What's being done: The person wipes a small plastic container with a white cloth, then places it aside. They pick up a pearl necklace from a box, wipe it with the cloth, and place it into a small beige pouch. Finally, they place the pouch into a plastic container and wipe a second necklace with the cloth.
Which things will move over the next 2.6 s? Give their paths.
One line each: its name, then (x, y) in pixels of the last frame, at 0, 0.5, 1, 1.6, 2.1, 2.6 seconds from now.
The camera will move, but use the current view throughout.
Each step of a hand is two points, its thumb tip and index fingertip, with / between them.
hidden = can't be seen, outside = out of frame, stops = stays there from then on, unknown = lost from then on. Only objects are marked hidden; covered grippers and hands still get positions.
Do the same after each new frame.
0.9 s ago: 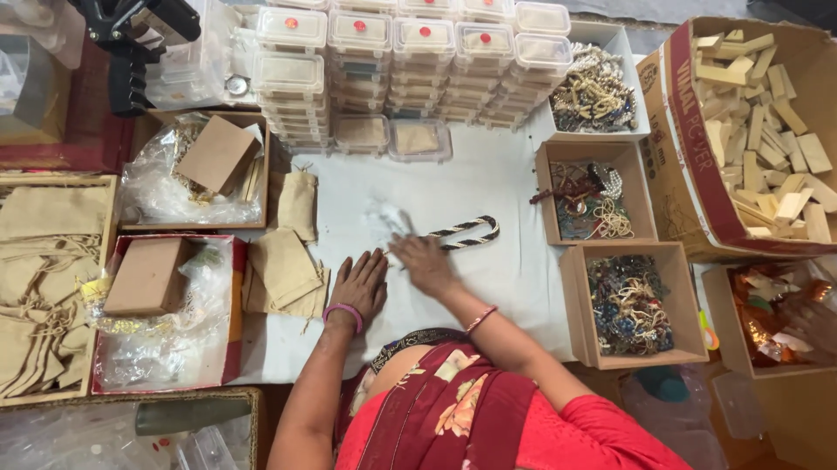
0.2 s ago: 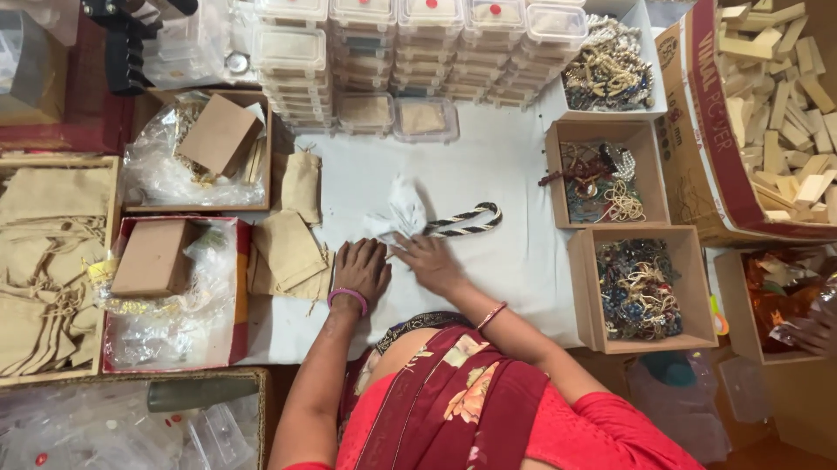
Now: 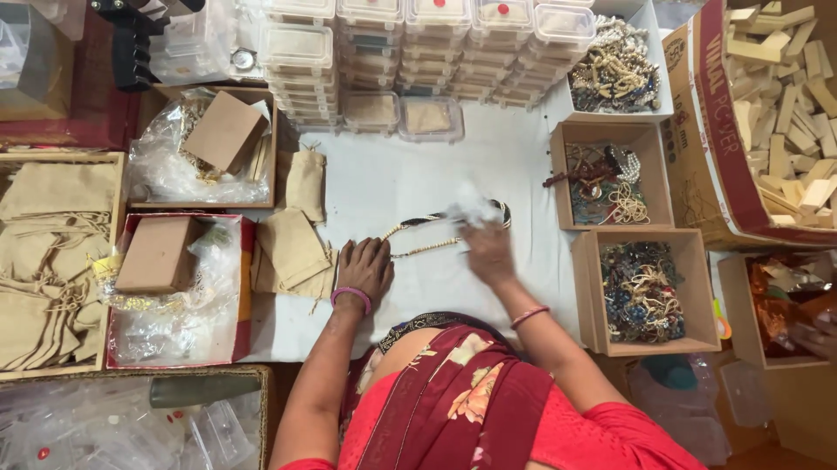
white cloth: (472, 206) (406, 198) (499, 187) (495, 188) (432, 203) (501, 193)
black and gold twisted bead necklace: (442, 231) (461, 225) (443, 232) (452, 235) (475, 244) (460, 245)
left hand: (390, 265)/(385, 241) (393, 271)/(391, 243) (395, 264)/(389, 248) (407, 252)/(410, 234) (419, 243)/(416, 235) (412, 244)/(412, 234)
right hand: (471, 242)/(459, 229) (416, 234)/(397, 228) (497, 219)/(489, 203) (504, 219)/(489, 202) (445, 233)/(426, 215) (509, 230)/(497, 214)

